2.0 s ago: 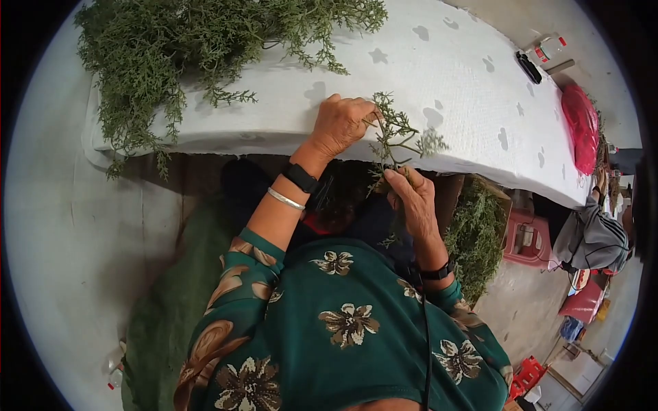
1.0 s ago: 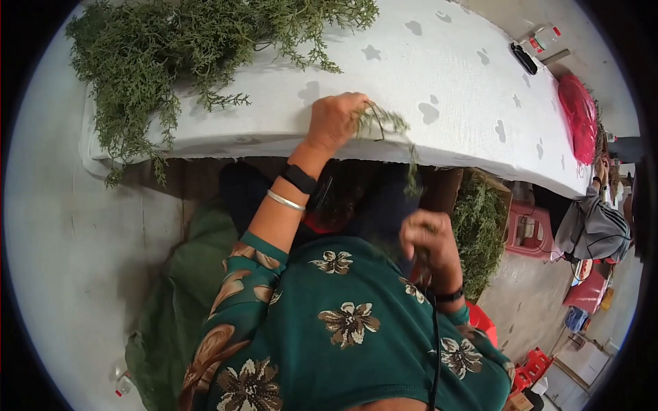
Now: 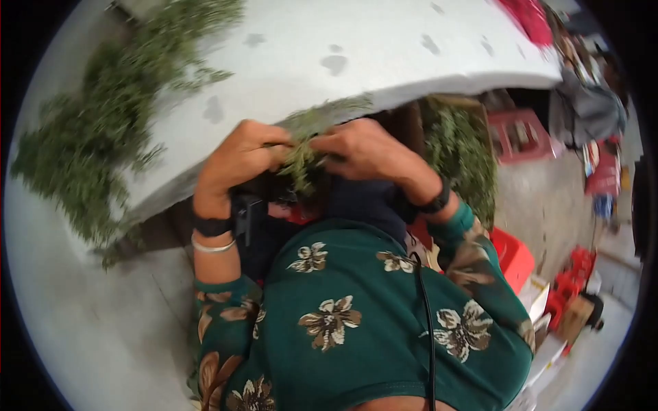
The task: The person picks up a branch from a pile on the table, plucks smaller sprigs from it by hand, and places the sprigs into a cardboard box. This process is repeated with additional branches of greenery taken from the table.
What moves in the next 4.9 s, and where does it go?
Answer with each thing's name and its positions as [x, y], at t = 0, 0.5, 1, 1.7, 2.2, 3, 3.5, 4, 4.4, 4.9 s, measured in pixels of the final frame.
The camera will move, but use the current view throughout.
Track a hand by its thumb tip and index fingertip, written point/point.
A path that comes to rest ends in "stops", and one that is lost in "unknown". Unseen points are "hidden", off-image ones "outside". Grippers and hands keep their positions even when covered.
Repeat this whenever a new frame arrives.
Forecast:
green branch: [306, 139] [327, 142] [385, 167] [383, 170] [362, 168] [339, 165] [310, 181] hidden hidden hidden
bunch of green sprigs: [354, 177] [350, 160] [412, 117] [408, 133] [498, 144] hidden hidden hidden hidden hidden
green branch: hidden hidden hidden hidden hidden hidden hidden [173, 22] [195, 16] [232, 45]
left hand: [287, 153]/[293, 151] [319, 143]/[318, 142] [383, 180]/[374, 192] [403, 179]/[390, 189] [433, 216]/[420, 220] [322, 176]/[316, 174] [300, 193]/[295, 193] [243, 122]/[239, 117] [197, 49]/[181, 45] [230, 102]/[234, 82]
right hand: [326, 161]/[321, 150] [332, 164]/[338, 167] [396, 139]/[405, 138] [387, 156]/[393, 148] [500, 132]/[499, 134] [452, 154]/[463, 148] [476, 171]/[482, 148] [484, 168]/[500, 148] [498, 159]/[518, 138] [420, 64]/[426, 33]

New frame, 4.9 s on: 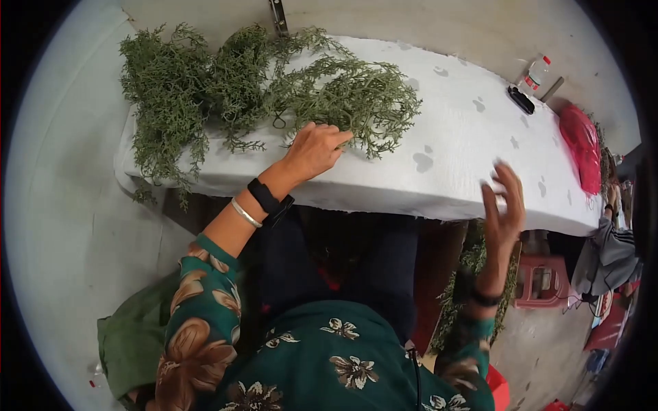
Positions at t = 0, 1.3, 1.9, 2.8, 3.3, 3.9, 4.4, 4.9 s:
green branch: [370, 108] [494, 120] [363, 154] [362, 163] [351, 167] [346, 160] [338, 166] [340, 166]
bunch of green sprigs: hidden hidden hidden hidden hidden [445, 170] [371, 147] [387, 149]
left hand: [339, 148]/[350, 136] [309, 81]/[307, 65] [356, 111]/[360, 117] [379, 144]/[378, 160] [361, 145]/[348, 149] [356, 153]/[353, 152] [350, 152]/[353, 147] [352, 148]/[351, 146]
right hand: [487, 185]/[500, 163] [518, 135]/[511, 136] [379, 163]/[373, 165] [383, 166]/[389, 150] [367, 188]/[377, 190] [424, 167]/[427, 167] [368, 165]/[364, 139] [380, 157]/[389, 149]

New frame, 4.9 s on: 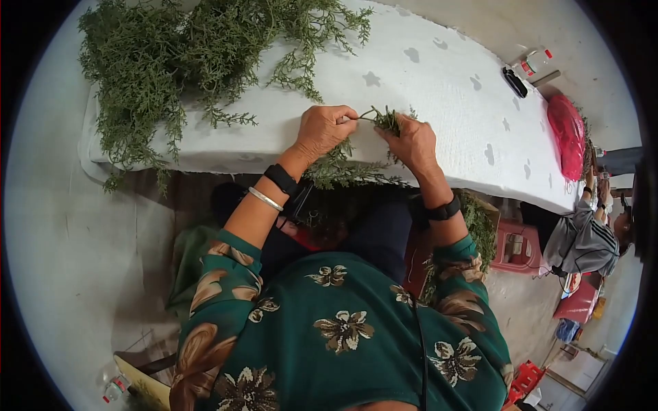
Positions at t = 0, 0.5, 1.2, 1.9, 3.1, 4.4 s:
green branch: [344, 144] [343, 140] [325, 128] [320, 127] [331, 143] [344, 143]
bunch of green sprigs: [390, 124] [463, 183] [342, 140] [357, 176] [351, 213] [369, 122]
left hand: [355, 122]/[353, 120] [351, 100]/[346, 105] [318, 83]/[328, 93] [328, 89]/[328, 99] [335, 93]/[327, 102] [341, 94]/[331, 106]
right hand: [382, 133]/[392, 124] [439, 187]/[442, 168] [327, 129]/[325, 125] [343, 172]/[343, 168] [354, 211]/[348, 192] [369, 132]/[370, 106]

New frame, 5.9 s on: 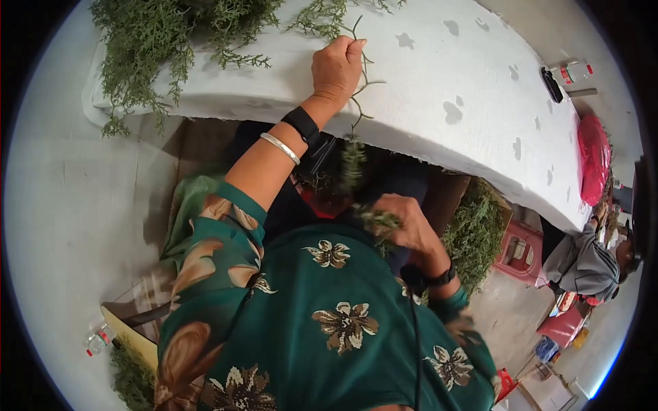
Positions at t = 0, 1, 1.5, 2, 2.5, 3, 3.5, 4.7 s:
green branch: [359, 101] [354, 105] [357, 82] [358, 81] [361, 106] hidden hidden hidden
bunch of green sprigs: [380, 223] [384, 184] [518, 236] [468, 218] hidden hidden hidden hidden
left hand: [364, 42]/[352, 52] [357, 45]/[350, 53] [366, 47]/[362, 56] [366, 50]/[361, 57] [367, 78]/[368, 83] [336, 162]/[342, 151] [365, 385]/[423, 345] [575, 380]/[574, 389]
right hand: [380, 218]/[382, 207] [375, 181]/[374, 167] [507, 228]/[511, 225] [465, 218]/[472, 210] [473, 230]/[489, 220] [504, 198]/[508, 194] [465, 101]/[468, 90] [443, 89]/[447, 76]

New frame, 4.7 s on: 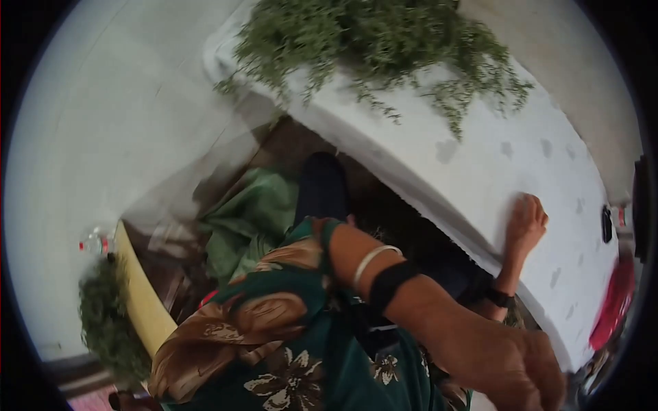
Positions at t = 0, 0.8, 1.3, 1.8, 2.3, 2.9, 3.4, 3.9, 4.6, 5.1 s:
green branch: hidden [459, 71] [459, 71] [487, 70] [515, 134] [513, 122] [521, 174] [504, 164] [521, 168] [487, 246]
small green branch: hidden hidden hidden hidden hidden [542, 133] [541, 137] [536, 138] [548, 174] [562, 218]
right hand: [519, 204]/[527, 194] [519, 203]/[526, 193] [523, 206]/[527, 196] [523, 206]/[531, 197] [523, 207]/[533, 199] [528, 203]/[545, 194] [530, 148]/[553, 136] [555, 144]/[557, 124] [579, 188]/[589, 191] [524, 246]/[555, 204]

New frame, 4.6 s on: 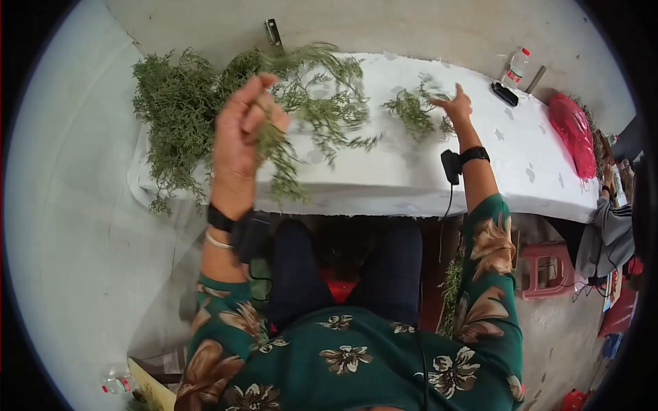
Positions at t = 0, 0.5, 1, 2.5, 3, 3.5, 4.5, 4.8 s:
green branch: [314, 118] [331, 173] [350, 181] [364, 215] [354, 206] [342, 200] [351, 180] [302, 110]
bunch of green sprigs: hidden hidden hidden [502, 186] [391, 215] [384, 218] [377, 232] [424, 259]
left hand: [248, 82]/[268, 80] [302, 164]/[318, 170] [342, 196]/[343, 198] [339, 222]/[338, 233] [328, 164]/[347, 176] [316, 151]/[332, 162] [344, 114]/[350, 125] [255, 77]/[266, 79]
right hand: [444, 92]/[456, 86] [362, 153]/[369, 113] [364, 182]/[373, 185] [491, 174]/[483, 177] [365, 218]/[345, 203] [358, 218]/[355, 214] [361, 237]/[347, 220] [415, 252]/[415, 227]

